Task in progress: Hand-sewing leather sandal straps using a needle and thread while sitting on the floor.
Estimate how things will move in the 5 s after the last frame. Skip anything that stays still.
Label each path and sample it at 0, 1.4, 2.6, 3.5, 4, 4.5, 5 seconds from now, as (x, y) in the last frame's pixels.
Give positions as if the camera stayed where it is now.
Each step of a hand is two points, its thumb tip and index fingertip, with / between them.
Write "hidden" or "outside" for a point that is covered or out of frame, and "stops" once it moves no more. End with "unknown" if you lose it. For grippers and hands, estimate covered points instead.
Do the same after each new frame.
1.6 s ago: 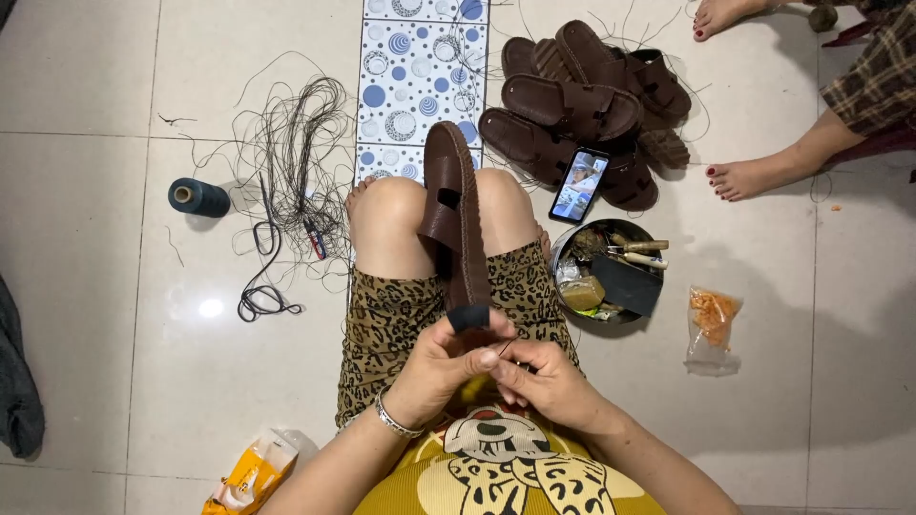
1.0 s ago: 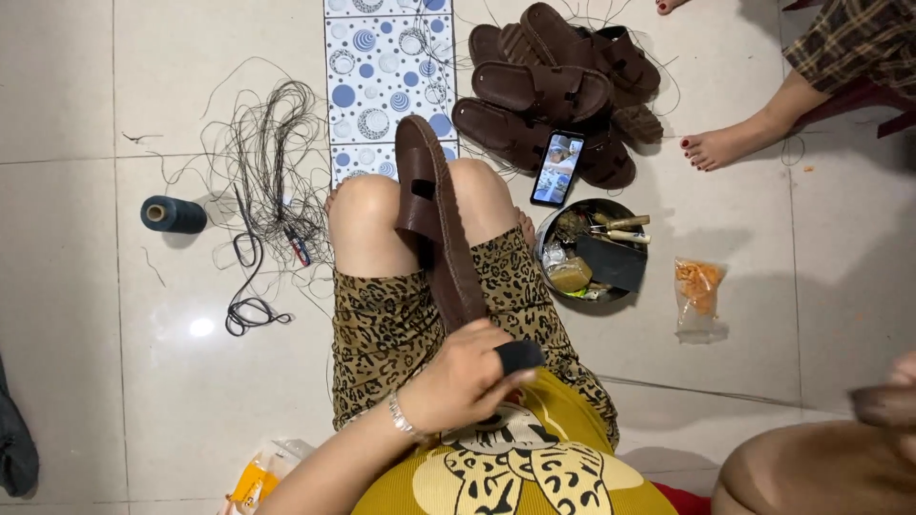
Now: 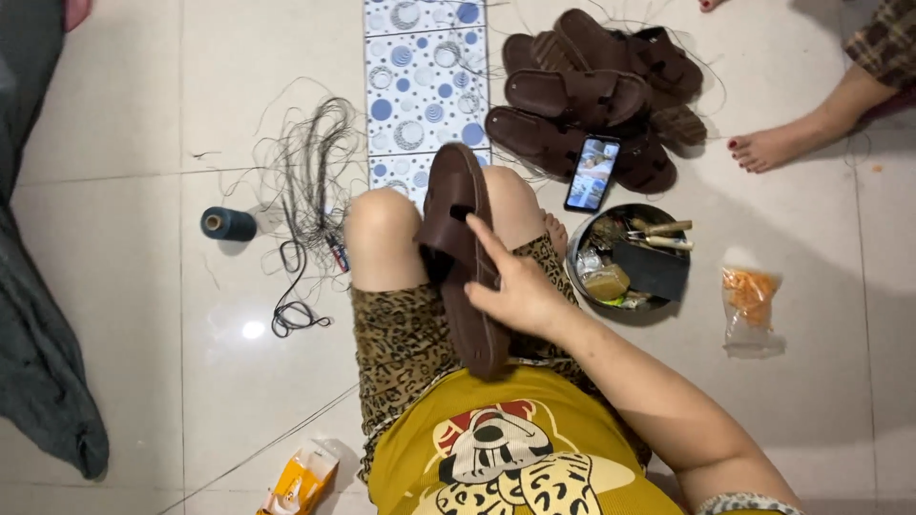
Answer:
brown leather sandal: (464, 257) (460, 272) (454, 279) (462, 284) (456, 274) stops
wooden-handled sewing awl: hidden (510, 340) (499, 350) (529, 341) (540, 338) (531, 329) (530, 333)
length of dark sewing thread: hidden (317, 330) (315, 331) (331, 331) (316, 330) (323, 329) (335, 335)
right hand: (466, 295)/(468, 217) (524, 347)/(502, 327) (503, 354)/(496, 327) (527, 331)/(520, 338) (518, 344)/(515, 349) (513, 327)/(510, 338) (506, 337)/(512, 351)

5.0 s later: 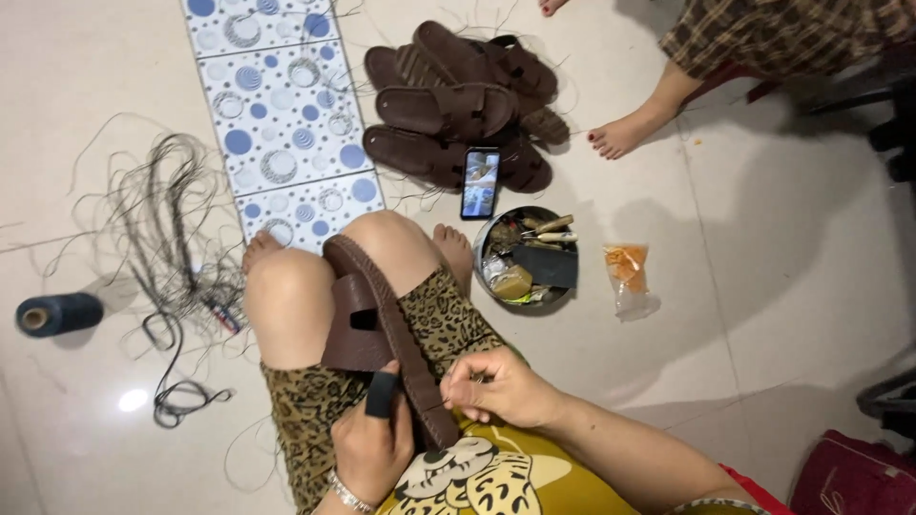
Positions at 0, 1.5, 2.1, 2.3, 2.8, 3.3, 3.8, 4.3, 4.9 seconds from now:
brown leather sandal: (382, 340) (382, 321) (382, 321) (382, 321) (382, 321) (382, 321) (382, 321) (395, 305) (390, 310)
wooden-handled sewing awl: (472, 381) hidden (499, 374) (473, 358) (465, 332) (454, 301) (460, 362) (452, 364) (450, 370)
length of dark sewing thread: (258, 455) hidden (215, 401) (230, 402) (216, 370) (201, 383) (182, 401) (182, 401) (203, 406)
left hand: (395, 398)/(389, 363) (348, 450)/(348, 425) (84, 396)/(124, 382) (40, 394)/(73, 386) (120, 360)/(146, 365) (336, 450)/(354, 419) (358, 388)/(290, 351) (460, 400)/(398, 323) (410, 396)/(406, 387)
right hand: (450, 394)/(459, 403) (599, 255)/(597, 258) (474, 396)/(481, 408) (453, 373)/(470, 394) (440, 352)/(467, 374) (444, 333)/(419, 288) (484, 364)/(440, 362) (468, 364)/(438, 347) (452, 372)/(440, 351)

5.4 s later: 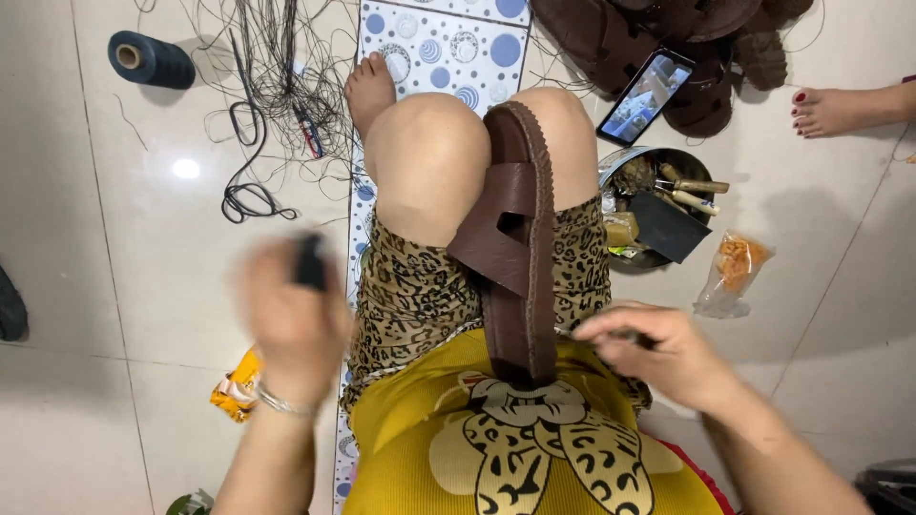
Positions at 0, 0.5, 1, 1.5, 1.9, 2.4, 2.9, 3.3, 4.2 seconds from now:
wooden-handled sewing awl: (624, 336) (600, 345) hidden hidden hidden hidden (621, 295) (566, 322) (549, 322)
length of dark sewing thread: (343, 286) (318, 274) (322, 277) (331, 271) (830, 264) (379, 273) (289, 291) hidden hidden
left hand: (348, 262)/(339, 240) (488, 330)/(480, 342) (465, 364)/(482, 327) (455, 343)/(472, 316) (407, 347)/(443, 325) (278, 160)/(312, 196) (161, 261)/(185, 272) (448, 291)/(402, 229) (499, 386)/(503, 367)
right hand: (607, 350)/(591, 334) (582, 360)/(566, 371) (511, 349)/(518, 346) (603, 299)/(605, 303) (833, 273)/(857, 245) (590, 289)/(578, 341) (614, 320)/(592, 264) (592, 343)/(542, 316) (560, 326)/(562, 314)

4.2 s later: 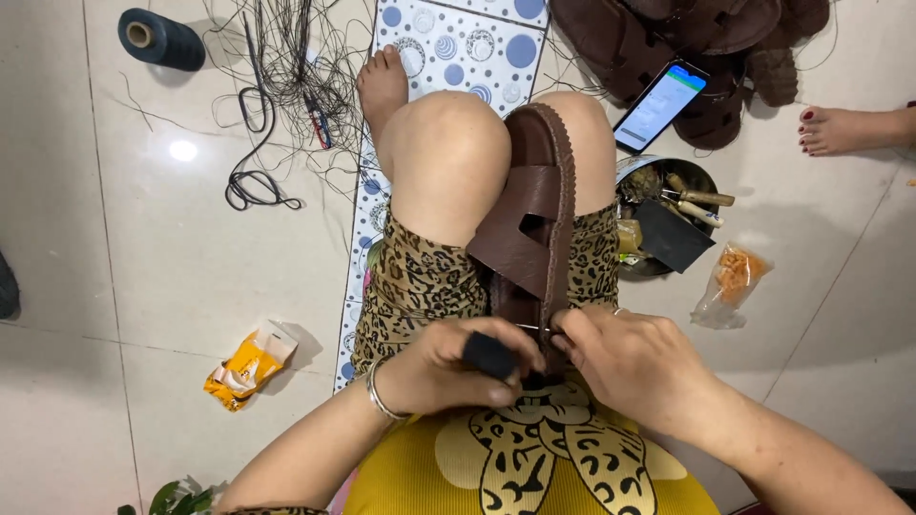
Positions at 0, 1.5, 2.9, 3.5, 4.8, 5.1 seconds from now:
brown leather sandal: (530, 240) (519, 245) (519, 245) (525, 240) (522, 267) (530, 270)
wooden-handled sewing awl: (558, 332) hidden hidden (565, 327) (596, 355) (581, 345)
length of dark sewing thread: hidden (659, 317) (275, 260) (338, 253) hidden hidden
left hand: (507, 395)/(513, 376) (418, 362)/(418, 368) (181, 266)/(156, 264) (551, 363)/(543, 259) (477, 350)/(471, 309) (549, 355)/(559, 278)
right hand: (569, 337)/(572, 325) (914, 270)/outside (617, 345)/(586, 303) (597, 350)/(564, 311) unknown

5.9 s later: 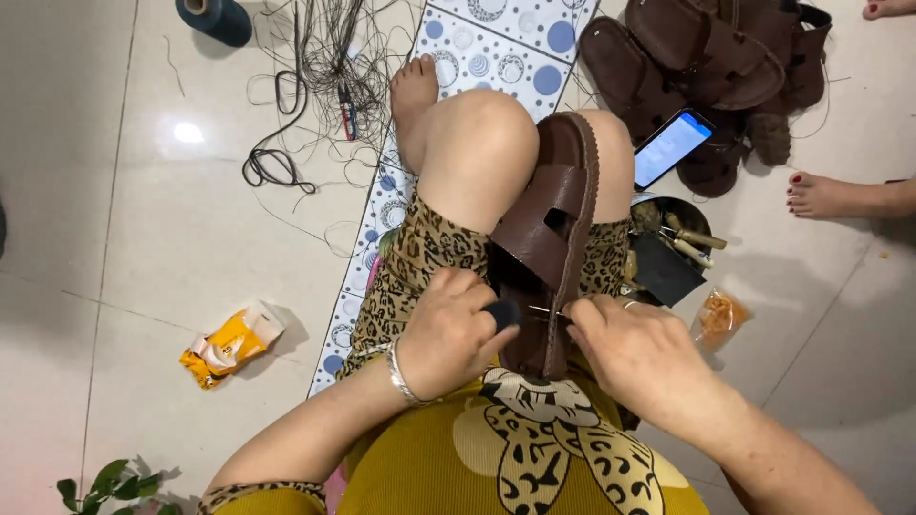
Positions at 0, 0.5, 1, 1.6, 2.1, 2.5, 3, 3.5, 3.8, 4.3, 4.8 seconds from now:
wooden-handled sewing awl: (567, 315) (584, 322) (622, 343) (647, 332) (659, 318) (606, 328) (574, 316) (581, 313) (707, 349) (637, 381) (652, 365)
length of dark sewing thread: (308, 236) (319, 234) (325, 239) (312, 259) (386, 273) (325, 244) (325, 244) (334, 233) (328, 238) (328, 245) (320, 269)
left hand: (514, 336)/(497, 338) (535, 337)/(533, 327) (540, 305)/(548, 259) (514, 290)/(520, 260) (353, 229)/(352, 219) (546, 336)/(530, 244) (549, 337)/(542, 281) (530, 318)/(536, 308) (549, 314)/(559, 268) (509, 290)/(508, 262) (436, 338)/(419, 350)
right hand: (582, 326)/(591, 320) (608, 347)/(591, 306) (602, 347)/(605, 365) (618, 328)/(608, 334) (638, 331)/(637, 274) (620, 354)/(583, 318) (574, 325)/(582, 311) (583, 324)/(590, 301) (675, 363)/(661, 322) (613, 368)/(600, 373) outside

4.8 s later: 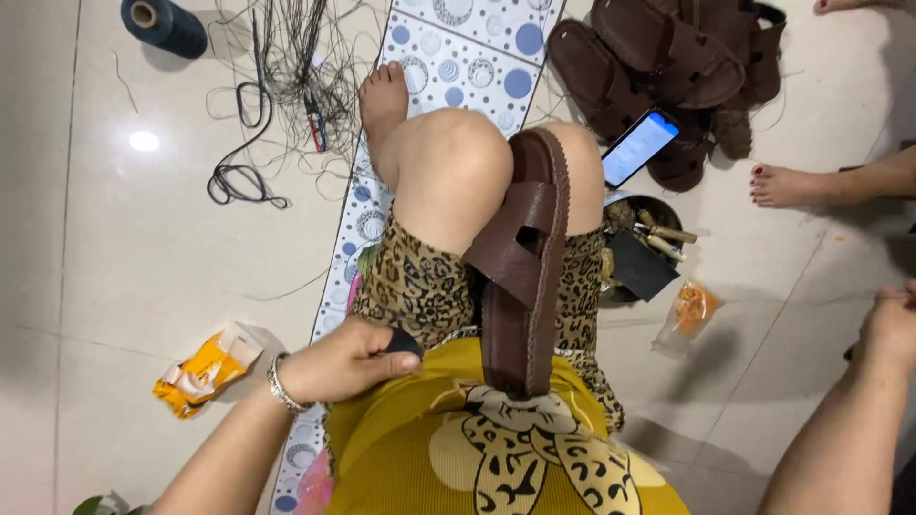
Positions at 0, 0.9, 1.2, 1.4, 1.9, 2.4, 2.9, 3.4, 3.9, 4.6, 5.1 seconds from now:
wooden-handled sewing awl: (626, 388) (654, 357) (604, 345) (580, 340) (568, 339) (554, 337) (617, 356) (757, 336) (850, 324) (745, 324) (634, 325)
length of dark sewing thread: (293, 290) (298, 260) (300, 251) (334, 246) (334, 246) (307, 245) (565, 336) (496, 332) (692, 318) (406, 276) (296, 272)
left hand: (414, 359)/(397, 371) (546, 383)/(533, 347) (234, 230)/(230, 231) (381, 260)/(334, 202) (553, 362)/(544, 265) (500, 338)/(498, 340) (520, 334)/(530, 283) (484, 334)/(495, 285) (442, 348)/(430, 356) (328, 166)/(353, 201) (181, 213)/(210, 235)
right hand: (882, 284)/(887, 273) (614, 352)/(607, 349) (618, 354)/(593, 309) (594, 360)/(557, 329) (553, 345)/(565, 327) (559, 343)/(565, 328) (597, 360)/(596, 374) (527, 357)/(513, 337) (894, 276)/(894, 287) (596, 284)/(588, 331) (621, 341)/(607, 288)

